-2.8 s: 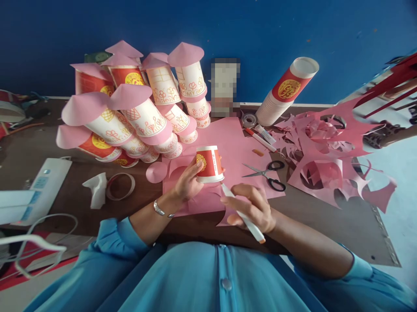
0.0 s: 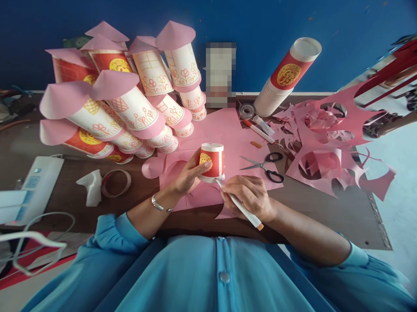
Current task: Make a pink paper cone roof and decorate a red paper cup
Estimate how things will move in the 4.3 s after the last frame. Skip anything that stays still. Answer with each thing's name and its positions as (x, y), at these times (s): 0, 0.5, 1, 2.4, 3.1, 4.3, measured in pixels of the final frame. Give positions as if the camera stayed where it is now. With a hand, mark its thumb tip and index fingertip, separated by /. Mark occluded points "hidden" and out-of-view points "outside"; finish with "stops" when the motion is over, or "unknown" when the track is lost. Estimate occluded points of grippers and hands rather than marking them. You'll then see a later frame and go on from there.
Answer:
left hand: (212, 161)/(216, 155) (212, 162)/(218, 150) (211, 161)/(217, 149) (211, 161)/(217, 148) (212, 162)/(217, 149) (205, 154)/(214, 147)

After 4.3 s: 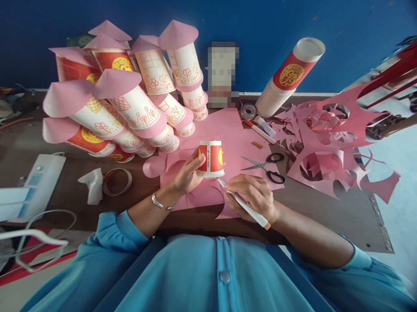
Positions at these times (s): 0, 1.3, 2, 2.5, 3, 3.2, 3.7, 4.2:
left hand: (206, 154)/(216, 147) (211, 159)/(218, 152) (212, 159)/(218, 155) (212, 159)/(217, 153) (211, 159)/(217, 151) (211, 159)/(216, 151) stops

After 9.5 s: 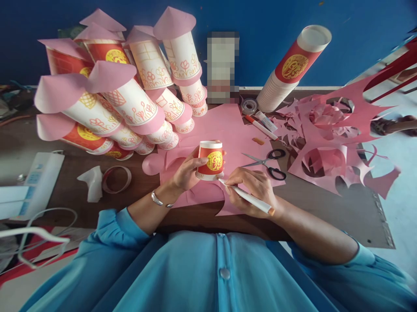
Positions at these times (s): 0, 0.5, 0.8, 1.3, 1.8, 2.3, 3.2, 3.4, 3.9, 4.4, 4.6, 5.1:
white marker with orange end: (247, 197) (247, 199) (247, 199) (246, 198) (247, 198) (251, 187) (245, 200) stops
left hand: (208, 159)/(219, 146) (209, 158)/(219, 146) (209, 159)/(219, 146) (211, 160)/(220, 147) (211, 161)/(220, 145) (203, 150)/(211, 142) (203, 150)/(217, 146) (206, 152)/(219, 145) stops
right hand: (229, 183)/(228, 190) (230, 185)/(227, 189) (230, 186)/(227, 191) (228, 184)/(225, 188) (229, 187)/(227, 192) (232, 177)/(230, 175) (226, 186)/(224, 188) (226, 186)/(224, 187) (227, 184)/(224, 185) (226, 183)/(223, 186) stops

